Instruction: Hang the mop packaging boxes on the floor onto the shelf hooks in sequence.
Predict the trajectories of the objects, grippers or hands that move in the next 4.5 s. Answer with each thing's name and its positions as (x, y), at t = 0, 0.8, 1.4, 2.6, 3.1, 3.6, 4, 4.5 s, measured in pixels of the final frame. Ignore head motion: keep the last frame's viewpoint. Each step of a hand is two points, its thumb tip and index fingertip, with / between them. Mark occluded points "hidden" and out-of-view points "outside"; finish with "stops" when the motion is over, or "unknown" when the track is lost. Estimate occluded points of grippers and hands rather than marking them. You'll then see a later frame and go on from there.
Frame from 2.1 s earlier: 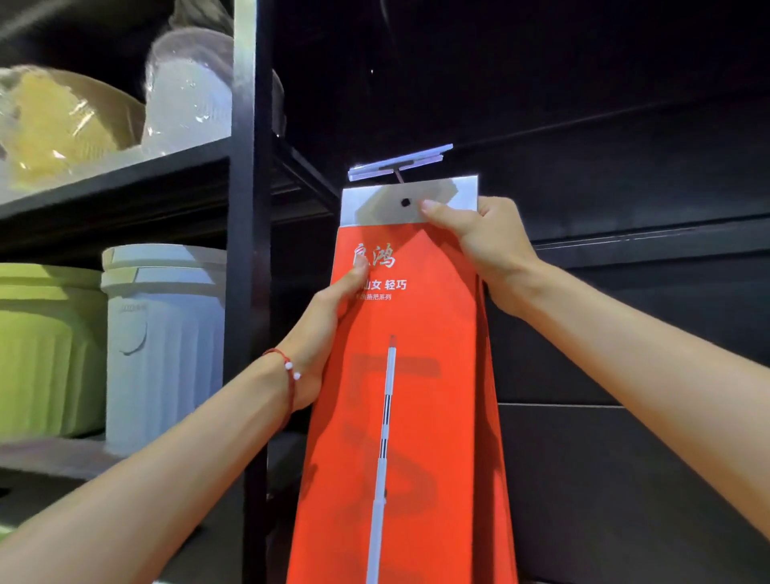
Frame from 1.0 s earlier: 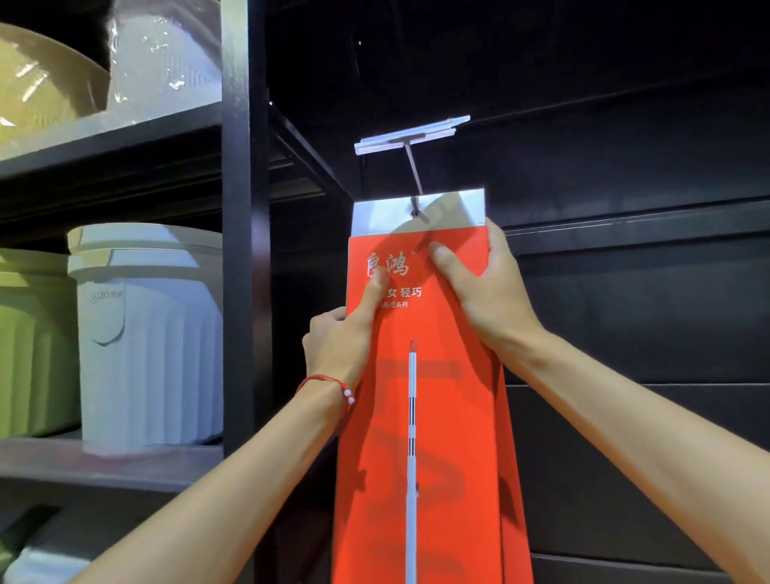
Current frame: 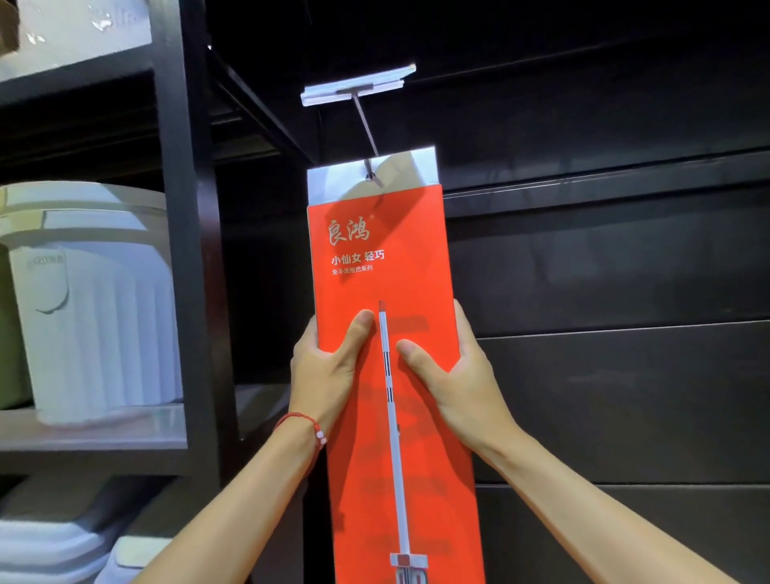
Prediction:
red mop packaging box: (392, 397) (419, 407) (412, 404) (393, 408) (389, 408) (395, 408) (409, 424) (424, 435)
left hand: (372, 307)/(360, 307) (380, 440)/(335, 401) (410, 494)/(366, 442) (401, 494)/(360, 447) (408, 491)/(358, 451) (411, 493)/(352, 453) (411, 520)/(363, 468) (428, 547)/(382, 483)
right hand: (397, 342)/(434, 297) (460, 478)/(477, 412) (463, 475)/(465, 423) (473, 448)/(471, 439) (465, 458)/(460, 446) (468, 496)/(459, 479) outside/(476, 538) outside/(492, 566)

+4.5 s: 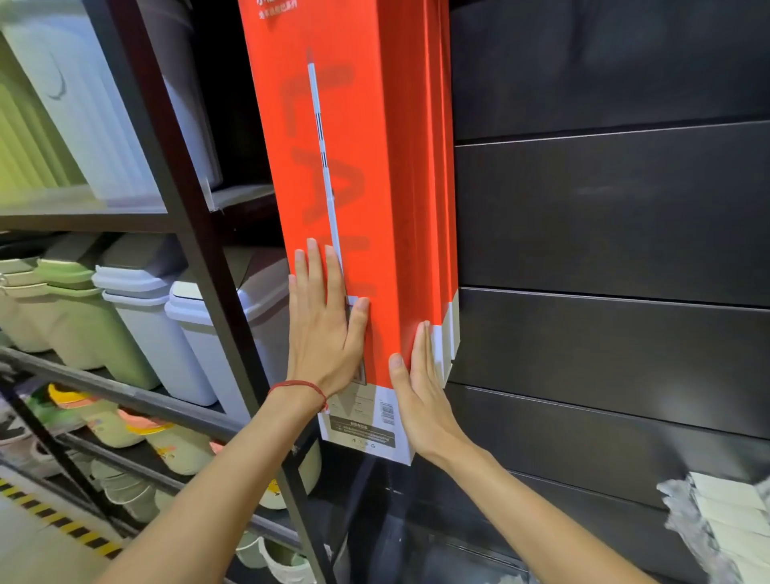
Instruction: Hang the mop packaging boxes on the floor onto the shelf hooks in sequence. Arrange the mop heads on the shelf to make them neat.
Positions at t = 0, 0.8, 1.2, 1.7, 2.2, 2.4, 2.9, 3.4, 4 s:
red mop packaging box: (342, 199) (304, 208) (313, 206) (350, 206) (345, 202) (345, 202) (346, 199) (344, 214) (344, 214)
left hand: (359, 294)/(324, 245) (337, 360)/(333, 327) (341, 357)/(341, 333) (353, 353)/(347, 337) (350, 353)/(349, 337) (351, 352)/(351, 339) (350, 354)/(350, 344) (335, 428)/(318, 415) outside
right hand: (393, 353)/(423, 319) (349, 397)/(384, 355) (400, 368)/(393, 358) (429, 314)/(417, 311) (444, 295)/(446, 294) (446, 295)/(446, 295) (438, 314)/(436, 312) (458, 478)/(467, 461) outside

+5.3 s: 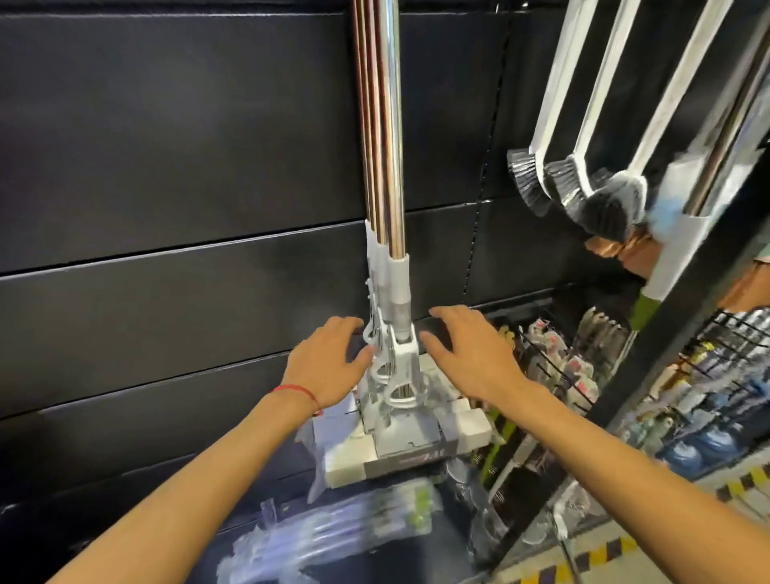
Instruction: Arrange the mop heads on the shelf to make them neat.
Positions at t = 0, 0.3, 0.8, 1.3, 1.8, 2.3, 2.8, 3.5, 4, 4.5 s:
left hand: (372, 343)/(363, 325) (382, 279)/(376, 257) (398, 250)/(394, 260) (378, 258)/(400, 257) (376, 246)/(390, 261) (388, 257)/(410, 266) (377, 246)/(386, 248) (370, 242)/(383, 249) (385, 244)/(400, 256) (396, 251)/(391, 255)
right hand: (425, 332)/(433, 309) (402, 268)/(400, 254) (397, 255)/(373, 268) (400, 248)/(387, 251) (400, 257)/(374, 257) (400, 259)/(383, 254) (393, 232)/(372, 244) (394, 234)/(377, 239) unknown

